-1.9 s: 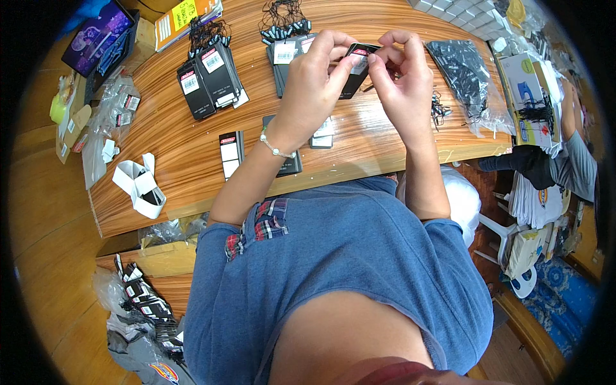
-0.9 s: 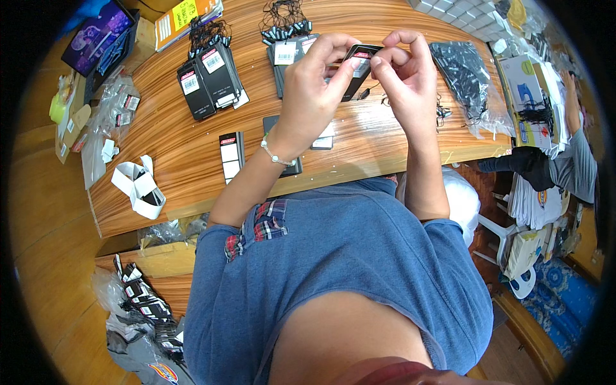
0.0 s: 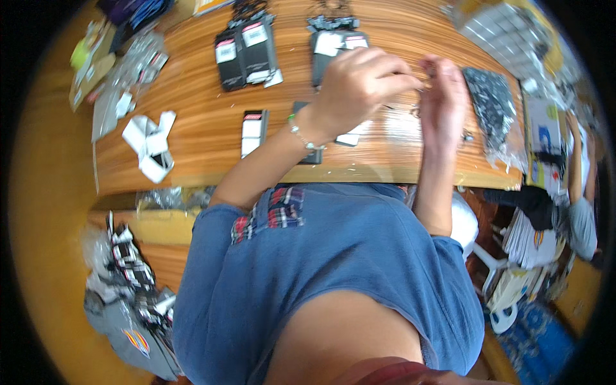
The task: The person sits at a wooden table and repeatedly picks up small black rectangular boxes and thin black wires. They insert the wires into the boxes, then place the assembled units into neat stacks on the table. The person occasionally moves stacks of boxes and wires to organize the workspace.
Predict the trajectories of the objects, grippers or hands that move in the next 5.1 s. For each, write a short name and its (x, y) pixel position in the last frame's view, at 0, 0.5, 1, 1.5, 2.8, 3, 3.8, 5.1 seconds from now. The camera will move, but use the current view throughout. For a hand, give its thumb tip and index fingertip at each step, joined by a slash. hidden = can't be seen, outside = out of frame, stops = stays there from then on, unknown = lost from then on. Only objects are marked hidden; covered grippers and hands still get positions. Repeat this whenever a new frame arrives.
black hang tag with barcode label: (418, 97) (424, 109) (402, 109) (384, 94) (404, 89) (400, 91) (392, 84) (400, 110)
thin black string with plastic seal: (424, 83) (445, 104) (425, 93) (389, 74) (435, 69) (429, 70) (449, 57) (408, 81)
narrow black tag with white labels: (251, 134) (251, 134) (246, 141) (337, 76) hidden hidden (383, 115) hidden
left hand: (394, 84)/(414, 84) (280, 108)/(276, 85) (243, 119)/(238, 104) (343, 64)/(335, 50) (394, 74)/(403, 70) (379, 75)/(385, 72) (392, 77)/(388, 67) (395, 70)/(398, 65)
right hand: (440, 67)/(436, 61) (479, 78)/(478, 64) (448, 82)/(452, 66) (391, 77)/(401, 66) (470, 64)/(462, 60) (480, 64)/(472, 59) (494, 70)/(488, 61) (418, 84)/(426, 72)

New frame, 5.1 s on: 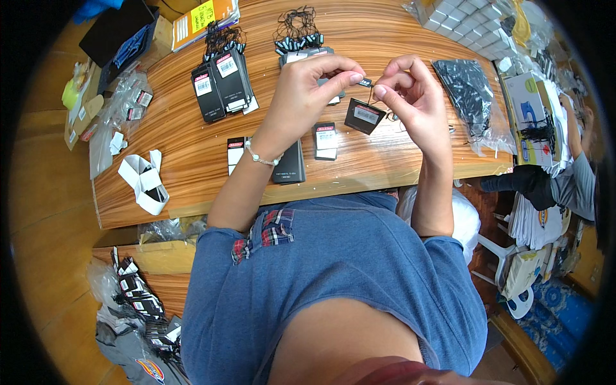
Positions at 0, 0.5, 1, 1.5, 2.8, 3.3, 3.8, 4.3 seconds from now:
black hang tag with barcode label: (364, 116) (364, 117) (352, 113) (361, 114) (327, 73) (335, 66) (347, 69) (347, 71)
thin black string with plastic seal: (369, 87) (366, 93) (366, 84) (376, 61) (326, 14) (317, 22) (329, 33) (329, 33)
stack of black strung tags with tilted white label: (294, 62) (294, 62) (294, 62) (294, 62) (294, 62) (294, 62) (293, 80) (290, 92)
left hand: (354, 79)/(358, 73) (356, 85)/(358, 82) (359, 76)/(361, 70) (359, 99)/(361, 82) (322, 61)/(316, 48) (302, 71)/(290, 52) (300, 69)/(275, 59) (325, 78)/(323, 53)
right hand: (378, 88)/(385, 74) (371, 94)/(378, 78) (368, 83)/(365, 83) (396, 50)/(381, 48) outside (299, 2)/(308, 5) (345, 68)/(358, 62) (342, 63)/(355, 59)

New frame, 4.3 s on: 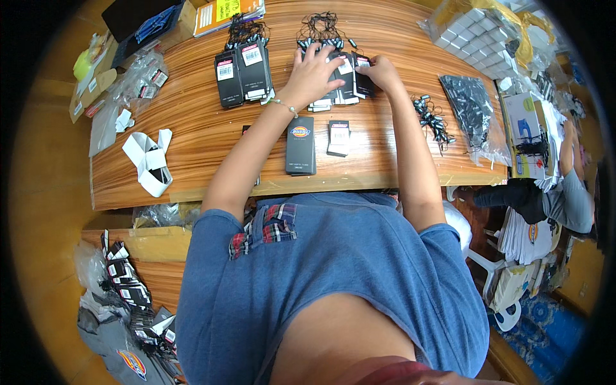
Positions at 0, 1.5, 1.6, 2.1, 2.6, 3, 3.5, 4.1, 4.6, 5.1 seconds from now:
stack of black strung tags with tilted white label: (321, 84) (319, 83) (321, 81) (324, 77) (327, 76) (326, 72) (323, 71) (327, 74) (338, 78) (360, 70)
stack of black strung tags with barcode label: (346, 78) (345, 79) (343, 79) (345, 75) (348, 72) (356, 67) (367, 62) (354, 58) (372, 22) (319, 44)
left hand: (342, 80)/(343, 57) (321, 69)/(316, 67) (319, 68)/(315, 66) (328, 67)/(319, 55) (330, 61)/(325, 53) (322, 54)/(328, 54) (320, 54)/(325, 56) (323, 59)/(329, 60) (337, 62)/(342, 62) (351, 45)/(361, 42)
right hand: (357, 69)/(369, 67) (335, 71)/(342, 62) (335, 71)/(341, 60) (343, 66)/(348, 55) (349, 63)/(348, 58) (360, 59)/(354, 56) (362, 54)/(367, 45) (359, 65)/(356, 40) (366, 11)/(371, 20) (345, 24)/(349, 35)

